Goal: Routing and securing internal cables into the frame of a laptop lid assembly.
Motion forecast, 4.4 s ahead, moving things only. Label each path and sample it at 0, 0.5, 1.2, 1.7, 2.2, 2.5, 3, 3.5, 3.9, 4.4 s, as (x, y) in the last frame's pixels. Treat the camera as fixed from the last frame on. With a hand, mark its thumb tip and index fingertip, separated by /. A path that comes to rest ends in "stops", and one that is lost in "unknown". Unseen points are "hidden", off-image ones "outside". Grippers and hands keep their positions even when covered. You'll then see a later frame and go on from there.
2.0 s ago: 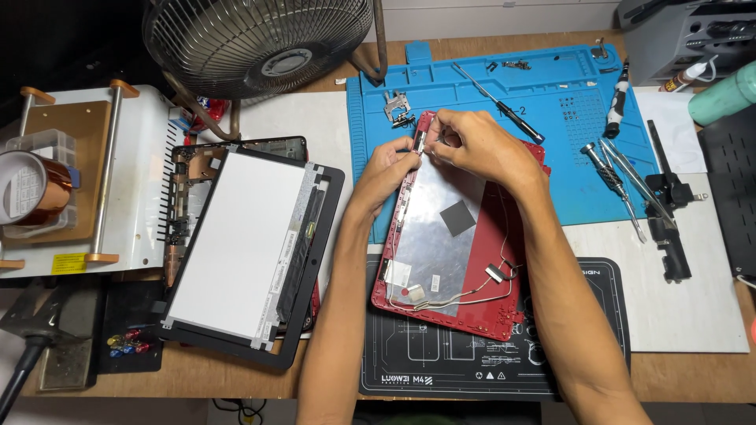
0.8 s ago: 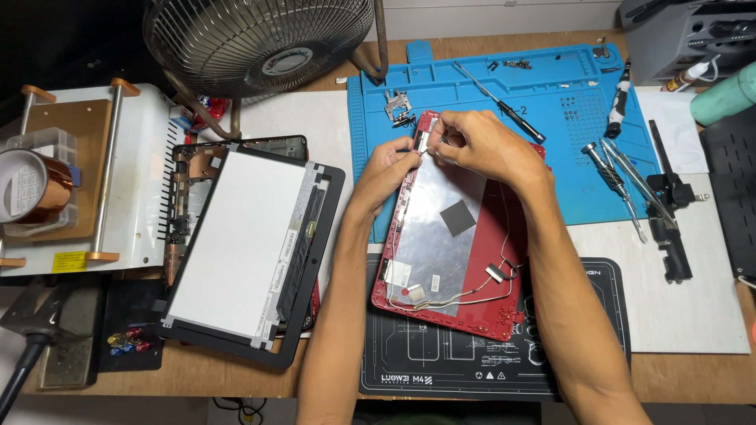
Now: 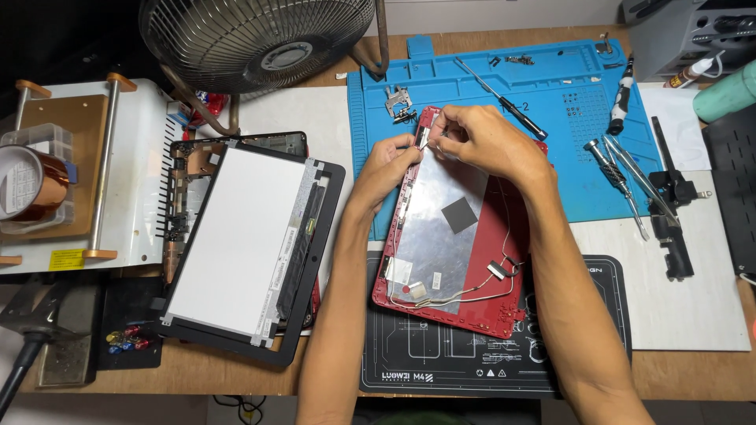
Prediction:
red laptop lid with silver foil lining: (456, 221) (457, 221) (455, 222) (456, 226) (453, 227) (453, 230) (453, 237) (455, 243) stops
thin white cable harness: (490, 281) (491, 280) (490, 281) (495, 277) (495, 279) (495, 281) (501, 284) (504, 288) stops
left hand: (422, 157)/(425, 158) (424, 159)/(430, 157) (421, 156)/(420, 160) (419, 164)/(429, 143) (416, 152)/(418, 152) (413, 153)/(413, 156) (412, 153)/(416, 150) (414, 159)/(420, 128) (414, 157)/(422, 135) (412, 157)/(422, 141)
right hand: (437, 147)/(440, 144) (436, 152)/(443, 147) (423, 146)/(429, 144) (440, 137)/(442, 135) (431, 134)/(429, 130) (425, 140)/(427, 136) (425, 147)/(428, 144) (420, 146)/(423, 143) (425, 144)/(427, 139) (428, 145)/(432, 139)

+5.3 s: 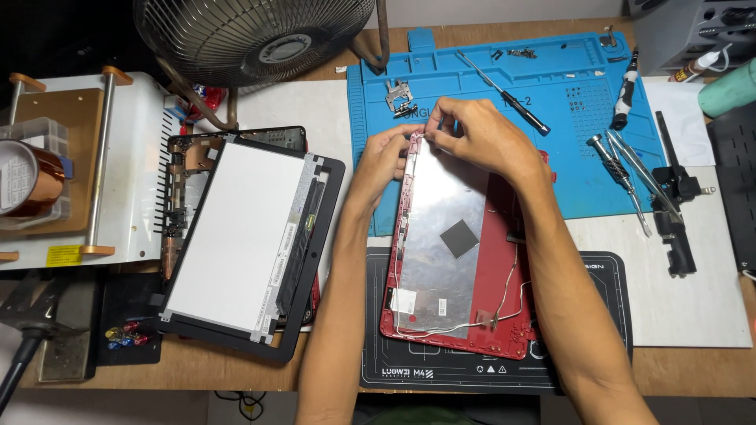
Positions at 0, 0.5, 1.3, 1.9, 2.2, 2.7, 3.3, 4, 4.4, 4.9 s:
thin white cable harness: (507, 283) (507, 284) (508, 285) (511, 284) (511, 285) (515, 284) (522, 274) (521, 264) (523, 256) (522, 256)
left hand: (405, 147)/(424, 133) (411, 147)/(425, 131) (418, 140)/(427, 128) (418, 136)/(430, 135) (416, 140)/(424, 143) (415, 142)/(423, 143) stops
right hand: (431, 138)/(436, 134) (427, 139)/(432, 136) (425, 138)/(431, 135) (426, 140)/(432, 135) (424, 140)/(430, 137) (424, 144)/(433, 140) (427, 141)/(433, 136) (438, 134)/(440, 132) (444, 129)/(443, 124) (439, 148)/(444, 144)

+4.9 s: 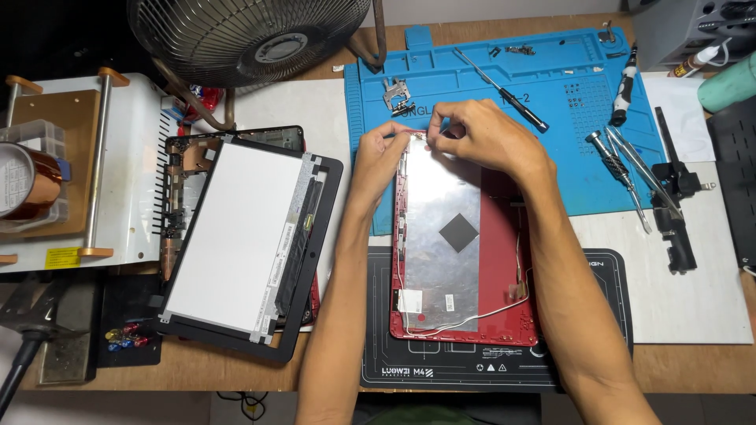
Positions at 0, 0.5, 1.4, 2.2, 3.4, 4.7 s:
left hand: (407, 140)/(418, 138) (406, 140)/(417, 138) (410, 139)/(414, 142) (415, 142)/(414, 142) (425, 146)/(426, 138) (435, 148)/(427, 142)
right hand: (436, 146)/(441, 142) (430, 148)/(438, 145) (432, 138)/(436, 135) (437, 135)/(449, 133) (454, 144)/(464, 143) (461, 151)/(471, 152)

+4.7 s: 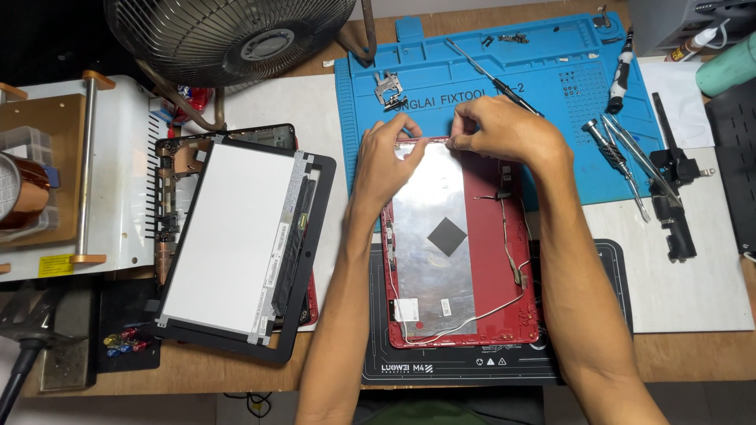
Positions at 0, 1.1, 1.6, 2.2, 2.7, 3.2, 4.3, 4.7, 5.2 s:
thin white cable harness: (507, 243) (506, 243) (504, 244) (499, 243) (512, 215) (509, 216) (502, 209) stops
left hand: (427, 142)/(419, 137) (424, 152)/(424, 147) (428, 152)/(431, 149) (429, 153)/(435, 148) (423, 155)/(447, 146) (422, 160)/(447, 146) (427, 156)/(437, 153) (434, 162)/(452, 151) (438, 162)/(460, 148)
right hand: (454, 144)/(465, 145) (451, 151)/(466, 151) (448, 151)/(463, 151) (455, 144)/(470, 142) (455, 118)/(468, 125) (479, 133)/(487, 140) (479, 139)/(487, 143) stops

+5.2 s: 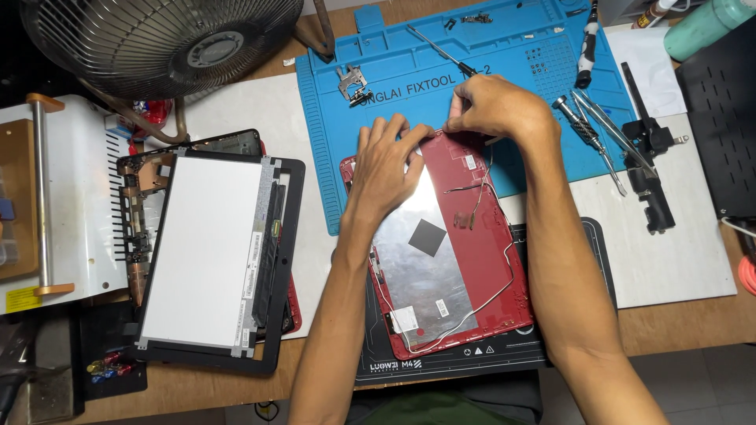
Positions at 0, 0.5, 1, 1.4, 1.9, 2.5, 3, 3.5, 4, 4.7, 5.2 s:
red laptop lid with silver foil lining: (435, 238) (435, 239) (435, 238) (435, 237) (439, 244) (438, 243) (440, 244) (439, 245) (437, 252) (427, 255) (446, 211)
thin white cable harness: (478, 197) (482, 200) (491, 201) (497, 197) (498, 192) (496, 192) (496, 190) (499, 196) (496, 202) (487, 211) (429, 145)
left hand: (407, 155)/(428, 139) (414, 151)/(430, 143) (421, 155)/(438, 139) (426, 154)/(443, 136) (418, 146)/(437, 136) (419, 149)/(437, 136) (425, 152)/(437, 140) (431, 148)/(426, 139) (424, 152)/(426, 142) (404, 146)/(412, 154) (363, 121)/(372, 122)
right hand: (450, 127)/(458, 130) (458, 126)/(463, 128) (452, 137)/(468, 134) (455, 134)/(471, 132) (454, 128)/(456, 131) (456, 127)/(459, 133) (445, 132)/(463, 131) (447, 133)/(462, 132) (445, 138)/(456, 136) (427, 128)/(425, 121) (416, 113)/(409, 91)

